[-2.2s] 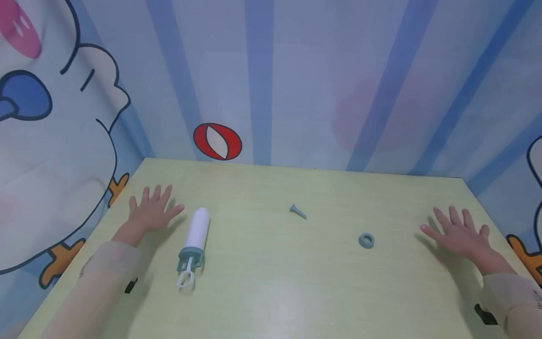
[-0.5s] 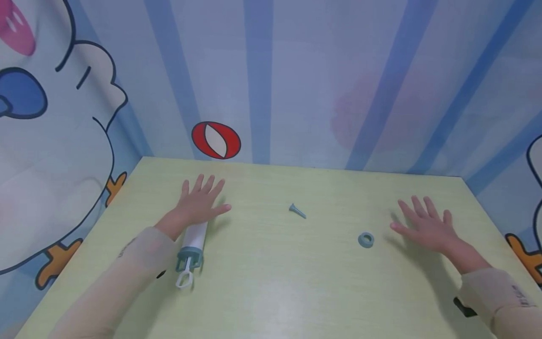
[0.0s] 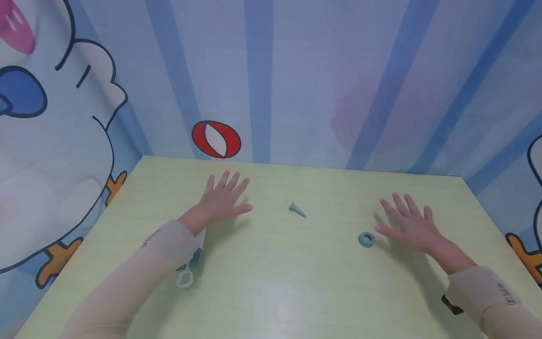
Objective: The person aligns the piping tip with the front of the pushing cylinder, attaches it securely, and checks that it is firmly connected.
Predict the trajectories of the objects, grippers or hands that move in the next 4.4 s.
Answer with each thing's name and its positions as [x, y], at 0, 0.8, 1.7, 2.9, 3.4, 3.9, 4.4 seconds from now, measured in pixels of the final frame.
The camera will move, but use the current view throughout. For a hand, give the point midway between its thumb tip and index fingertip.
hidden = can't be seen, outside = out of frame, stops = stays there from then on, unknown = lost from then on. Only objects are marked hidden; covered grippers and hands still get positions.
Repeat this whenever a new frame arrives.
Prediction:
slender teal piping tip: [297, 210] [297, 210] [297, 210] [302, 208] [303, 207] [310, 209] [316, 211]
teal coupler ring: [366, 239] [366, 239] [366, 239] [365, 238] [362, 228] [352, 221] [342, 218]
right hand: [371, 209] [354, 216] [352, 225] [355, 234] [354, 224] [344, 218] [335, 215]

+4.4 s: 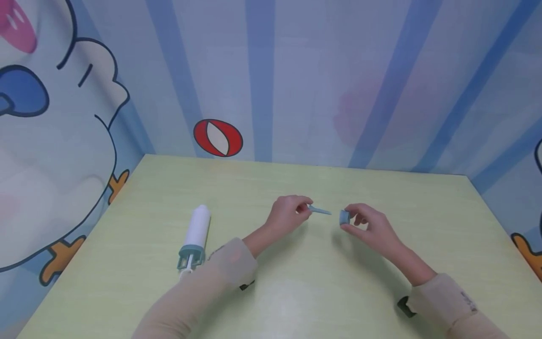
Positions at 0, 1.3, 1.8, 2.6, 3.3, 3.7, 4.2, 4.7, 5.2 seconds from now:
slender teal piping tip: [318, 210] [331, 221] [333, 220] [328, 226] [330, 223] [331, 223] [333, 222] stops
teal coupler ring: [345, 218] [326, 218] [326, 218] [320, 225] [321, 222] [323, 221] [325, 220] stops
left hand: [308, 204] [317, 213] [318, 214] [314, 219] [301, 213] [276, 209] [242, 206] [218, 209] [205, 208]
right hand: [337, 215] [319, 215] [319, 216] [313, 223] [314, 219] [316, 219] [318, 218] stops

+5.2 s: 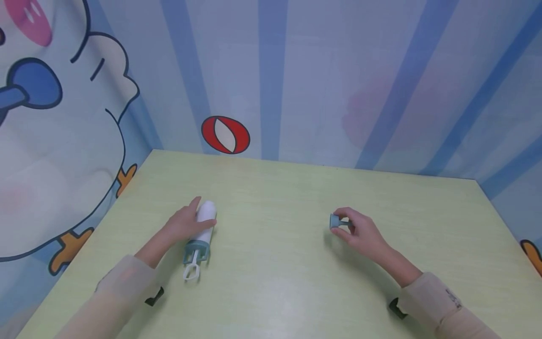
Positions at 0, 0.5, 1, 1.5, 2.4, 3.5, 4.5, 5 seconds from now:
white piping cylinder with teal collar and plunger: [201, 236] [201, 236] [214, 231] [235, 236] [261, 236] [273, 237] stops
slender teal piping tip: [342, 223] [342, 221] [343, 220] [340, 219] [325, 223] [315, 228] [317, 230] [318, 231]
teal coupler ring: [335, 221] [335, 219] [335, 218] [332, 218] [317, 223] [306, 230] stops
left hand: [212, 205] [213, 208] [232, 206] [255, 216] [278, 226] [288, 229] stops

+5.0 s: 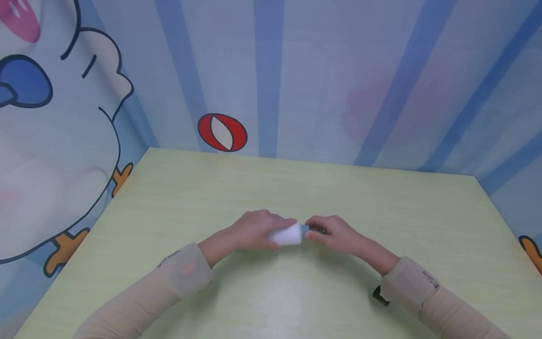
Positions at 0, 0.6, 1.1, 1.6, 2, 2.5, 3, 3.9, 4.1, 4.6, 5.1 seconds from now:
white piping cylinder with teal collar and plunger: [270, 236] [270, 237] [270, 238] [272, 238] [272, 238] [272, 238] [272, 239] [274, 240] [274, 239] [274, 240] [275, 249]
slender teal piping tip: [317, 230] [317, 232] [317, 231] [318, 233] [320, 232] [319, 232] [322, 232] [321, 234] [322, 235] [321, 235] [321, 244]
teal coupler ring: [305, 231] [305, 232] [305, 232] [306, 234] [307, 234] [307, 232] [306, 233] [309, 234] [310, 235] [309, 235] [310, 243]
left hand: [285, 230] [285, 230] [286, 230] [286, 231] [288, 231] [287, 231] [288, 231] [289, 234] [290, 233] [290, 234] [291, 241]
right hand: [301, 227] [302, 228] [302, 222] [303, 228] [304, 222] [304, 227] [305, 222] [305, 226] [306, 230] [306, 230] [309, 241]

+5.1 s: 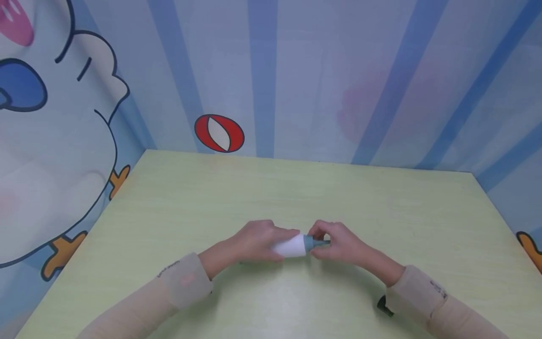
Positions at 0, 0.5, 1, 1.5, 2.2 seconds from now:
white piping cylinder with teal collar and plunger: [274, 249] [273, 253] [261, 231] [251, 208] [244, 196]
slender teal piping tip: [319, 243] [319, 250] [304, 229] [291, 207] [280, 195]
teal coupler ring: [308, 243] [308, 250] [294, 229] [281, 207] [272, 196]
left hand: [289, 241] [288, 245] [276, 226] [266, 206] [260, 194]
right hand: [306, 240] [306, 246] [292, 226] [280, 206] [272, 194]

